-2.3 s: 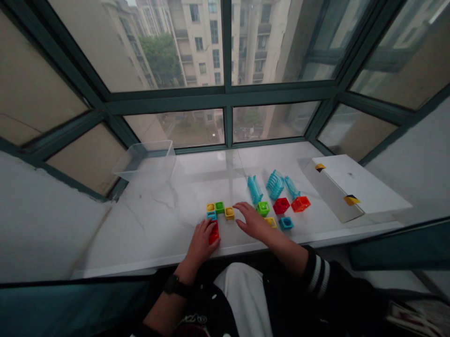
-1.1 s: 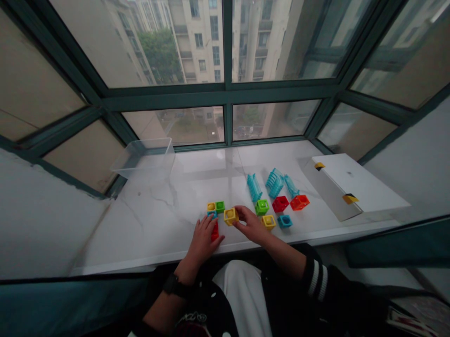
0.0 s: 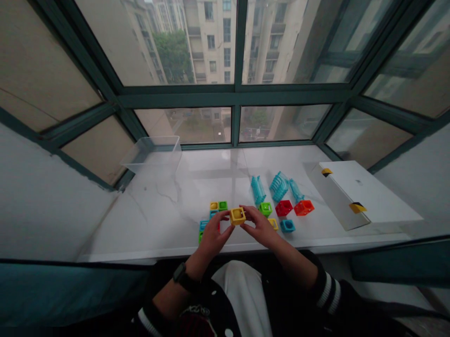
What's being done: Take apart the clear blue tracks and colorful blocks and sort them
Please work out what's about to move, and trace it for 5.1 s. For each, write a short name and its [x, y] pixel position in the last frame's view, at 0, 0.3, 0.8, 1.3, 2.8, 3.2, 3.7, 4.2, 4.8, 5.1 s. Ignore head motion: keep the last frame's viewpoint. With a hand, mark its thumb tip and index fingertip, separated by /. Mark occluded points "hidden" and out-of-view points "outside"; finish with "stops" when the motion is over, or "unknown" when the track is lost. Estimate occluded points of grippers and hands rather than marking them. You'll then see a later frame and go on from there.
yellow cube block: [238, 216] [244, 214] [274, 211] [279, 216] [272, 222] stops
blue cube block: [204, 226] [204, 226] [204, 226] [204, 226] [204, 226] [204, 226] [204, 224] [214, 226] [209, 221] [206, 214]
green cube block: [201, 237] [201, 237] [201, 237] [201, 237] [201, 237] [201, 237] [201, 237] [213, 239] stops
joined multicolor block assembly: [214, 213] [214, 213] [214, 213] [214, 213] [214, 213] [214, 213] [214, 213] [224, 219] stops
left hand: [233, 225]/[231, 213] [239, 223]/[236, 211] [261, 227]/[258, 210] [267, 233]/[267, 221] [266, 233]/[267, 221] [229, 218]/[230, 214] [204, 228]/[204, 219] [214, 229]/[215, 221] [210, 225]/[208, 223] [206, 217]/[200, 216]
right hand: [241, 225]/[238, 207] [245, 223]/[244, 203] [274, 219]/[273, 202] [280, 223]/[277, 208] [276, 230]/[271, 213] [279, 226]/[278, 207] [237, 227]/[230, 218] [229, 243]/[219, 229] [229, 243]/[220, 230] [228, 240]/[221, 225]

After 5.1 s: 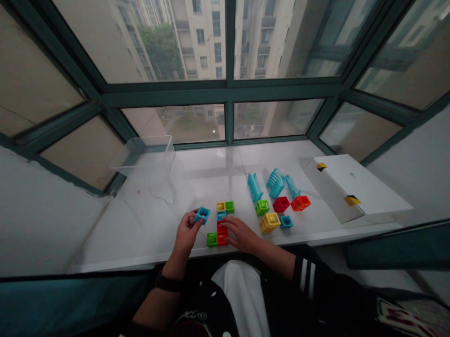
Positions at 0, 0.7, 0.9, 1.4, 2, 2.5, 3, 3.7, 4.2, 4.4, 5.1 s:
blue cube block: [202, 215] [226, 214] [229, 214] [237, 216] [297, 205] [294, 216] [289, 219] stops
left hand: [203, 219]/[197, 218] [225, 220]/[217, 218] [228, 221]/[220, 212] [235, 227]/[229, 213] [230, 227]/[231, 219] [229, 227]/[231, 221] [228, 228]/[230, 222] [227, 228]/[228, 223] [223, 227]/[225, 223] [221, 225]/[222, 221] [210, 226]/[213, 220]
right hand: [226, 239]/[219, 225] [227, 223]/[229, 208] [231, 221]/[234, 204] [233, 226]/[235, 203] [292, 212]/[297, 195] [290, 222]/[295, 207] [284, 224]/[289, 210] [282, 225]/[285, 216] [282, 225]/[285, 217] [281, 227]/[285, 216] [299, 210]/[296, 198]

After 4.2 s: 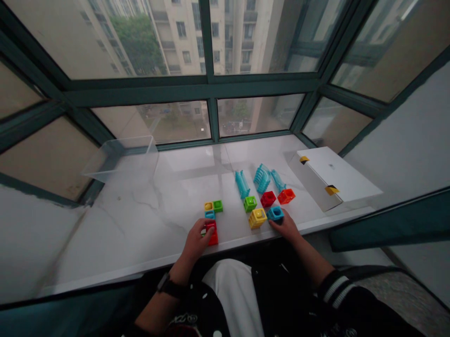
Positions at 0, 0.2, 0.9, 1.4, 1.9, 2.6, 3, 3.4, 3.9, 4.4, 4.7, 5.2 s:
green cube block: hidden hidden [202, 240] [202, 240] [201, 240] [204, 241] [200, 241] [189, 232] [197, 221] [211, 221] [216, 213] [213, 209]
joined multicolor block assembly: [210, 219] [210, 219] [210, 219] [210, 219] [209, 221] [209, 221] [209, 222] [206, 223] [206, 231] [205, 227] stops
left hand: [212, 227]/[214, 223] [210, 226]/[211, 222] [199, 227]/[202, 222] [204, 238]/[203, 225] [203, 247]/[205, 235] [208, 246]/[208, 236] [202, 240]/[202, 235] [189, 232]/[187, 225] [196, 225]/[193, 215] [210, 227]/[206, 215] [212, 225]/[204, 208] [214, 216]/[209, 208]
right hand: [270, 220]/[273, 212] [270, 221]/[273, 210] [284, 205]/[281, 193] [223, 229]/[211, 217] [219, 243]/[208, 232] [216, 243]/[210, 233] [219, 240]/[210, 233] [220, 238]/[215, 228] [223, 228]/[215, 222] [217, 226]/[212, 211] [221, 220]/[222, 208] [222, 219]/[220, 210]

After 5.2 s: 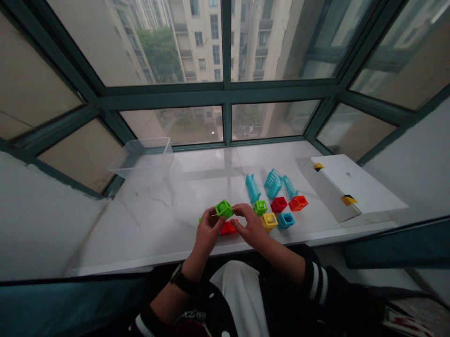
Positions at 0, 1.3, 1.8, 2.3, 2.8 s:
green cube block: [224, 210] [266, 199] [264, 201] stops
left hand: [225, 216]/[220, 209] [257, 216]/[257, 203] stops
right hand: [233, 220]/[232, 211] [271, 205]/[265, 193] [268, 207]/[262, 196] stops

